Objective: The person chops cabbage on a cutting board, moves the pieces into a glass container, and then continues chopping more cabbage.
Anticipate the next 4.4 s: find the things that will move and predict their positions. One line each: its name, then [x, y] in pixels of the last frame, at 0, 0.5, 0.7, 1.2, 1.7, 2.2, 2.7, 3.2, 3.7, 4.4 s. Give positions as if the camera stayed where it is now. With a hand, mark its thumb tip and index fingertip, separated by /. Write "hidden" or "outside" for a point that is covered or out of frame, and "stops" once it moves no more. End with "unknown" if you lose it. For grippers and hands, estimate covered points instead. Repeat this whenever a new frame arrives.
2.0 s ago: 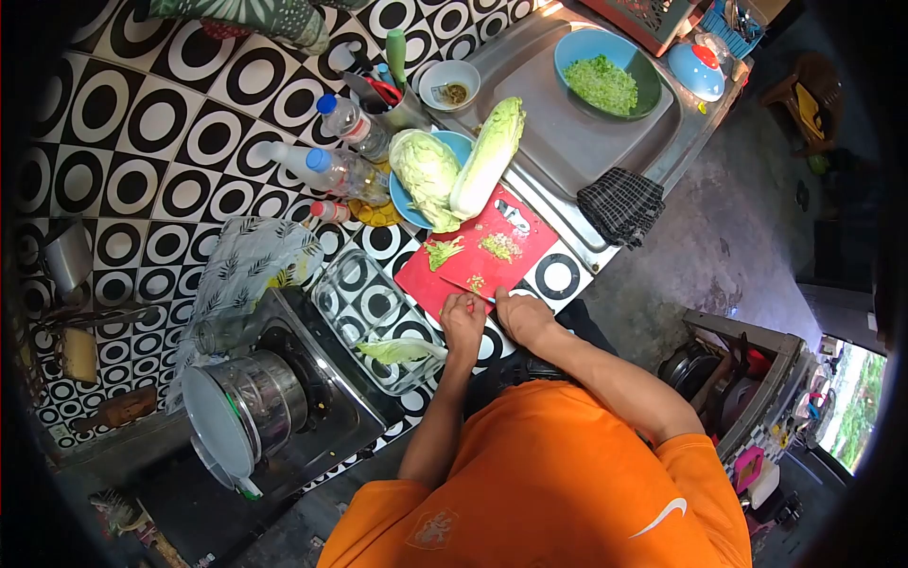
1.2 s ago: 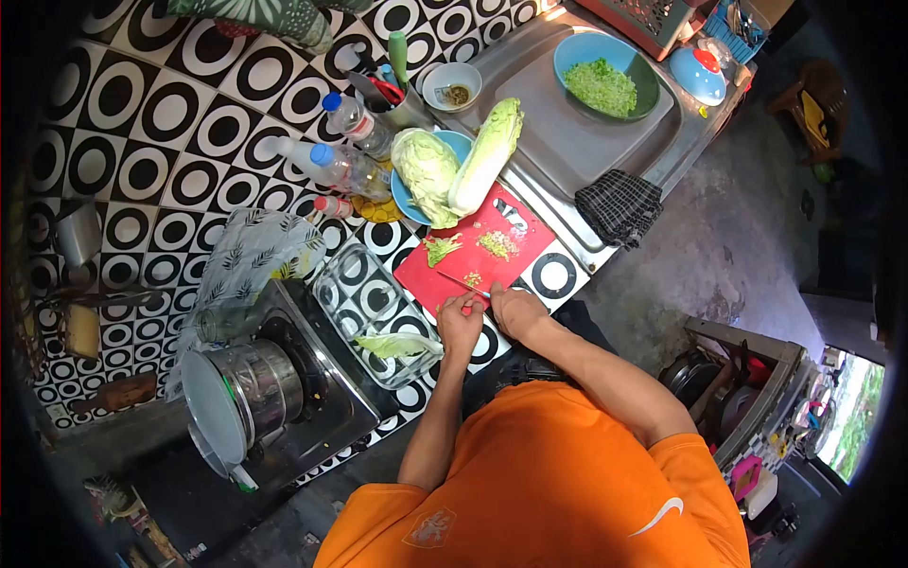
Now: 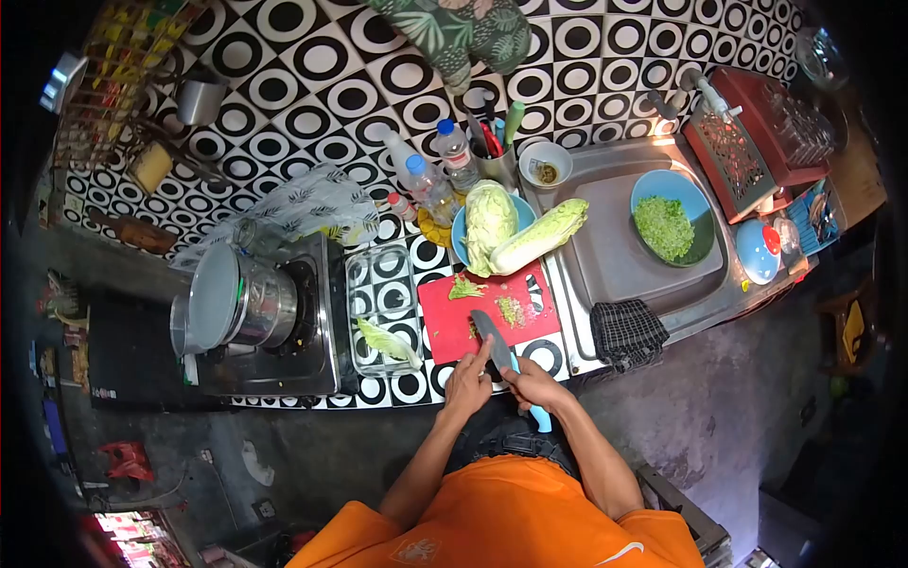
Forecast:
kitchen knife with light blue handle: [501, 355] [495, 357] [494, 353] [501, 346] [494, 354] [485, 353] [458, 357] [500, 337] [505, 336] [512, 335]
left hand: [481, 378]/[488, 336] [483, 381]/[503, 351] [469, 368]/[489, 342] [460, 344]/[467, 315] [426, 331]/[464, 324] [425, 332]/[434, 321] [396, 335]/[408, 325] [405, 339]/[415, 328] [447, 345]/[454, 336] [468, 357]/[468, 337]
right hand: [502, 370]/[503, 378] [513, 379]/[521, 363] [512, 374]/[520, 359] [525, 377]/[534, 365] [505, 372]/[512, 372] [504, 374]/[509, 371] [483, 379]/[487, 371] [512, 367]/[518, 363] [513, 364]/[518, 359] [520, 362]/[526, 361]

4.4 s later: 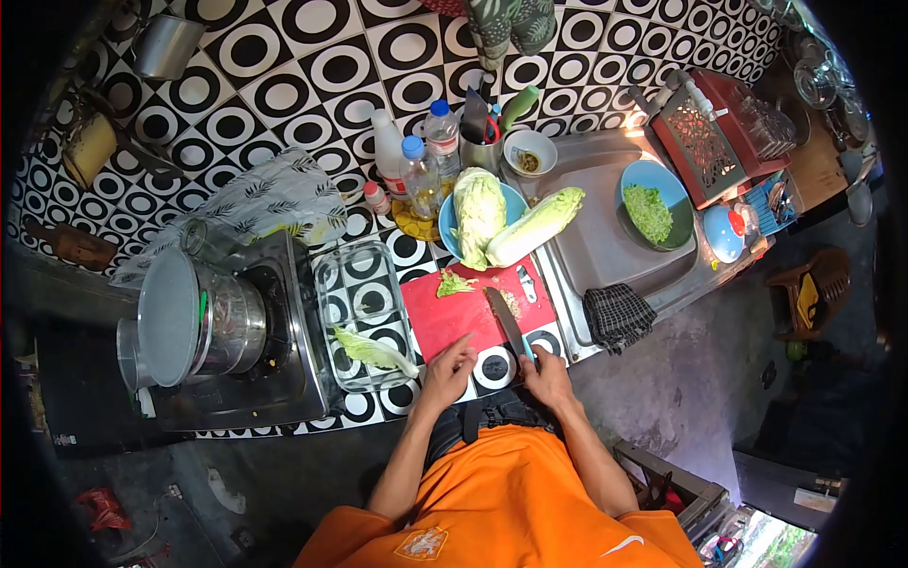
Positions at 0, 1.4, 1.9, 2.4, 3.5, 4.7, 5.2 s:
kitchen knife with light blue handle: [512, 329] [522, 341] [522, 340] [525, 340] [532, 337] [505, 338] [498, 329]
left hand: [475, 357]/[470, 336] [491, 359]/[512, 324] [473, 334]/[485, 303] [451, 320]/[475, 306] [491, 340]/[492, 302] [450, 307]/[450, 293] [435, 302]/[431, 297]
right hand: [526, 356]/[529, 354] [549, 378]/[544, 354] [543, 378]/[542, 356] [543, 369]/[543, 352] [544, 370]/[540, 365] [531, 370]/[532, 358] [516, 356]/[515, 345]

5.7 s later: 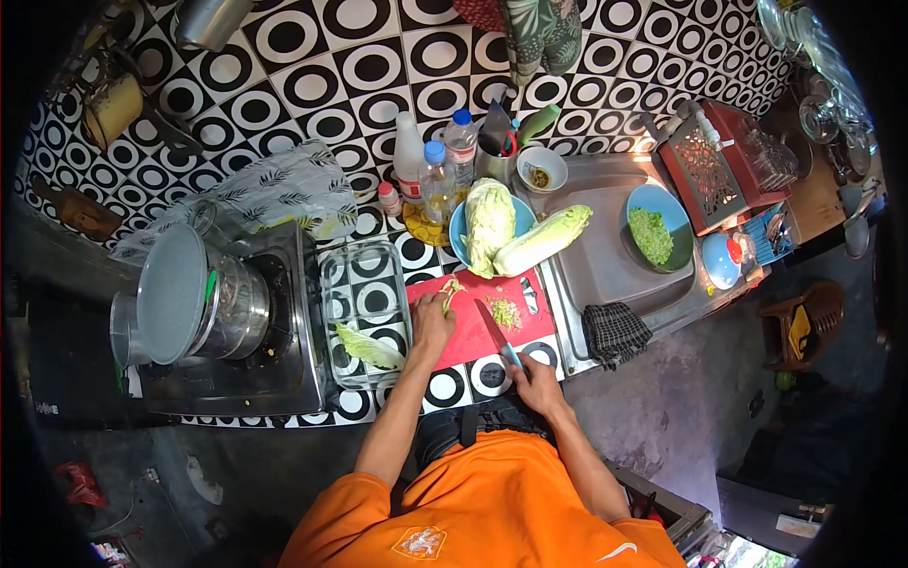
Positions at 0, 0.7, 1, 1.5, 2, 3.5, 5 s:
bunch of cabbage leaf strips: [450, 290] [440, 285] [431, 299] stops
left hand: [445, 306]/[445, 296] [455, 296]/[458, 287] [466, 322]/[467, 318] [468, 325]/[469, 320] [472, 325]/[471, 323] stops

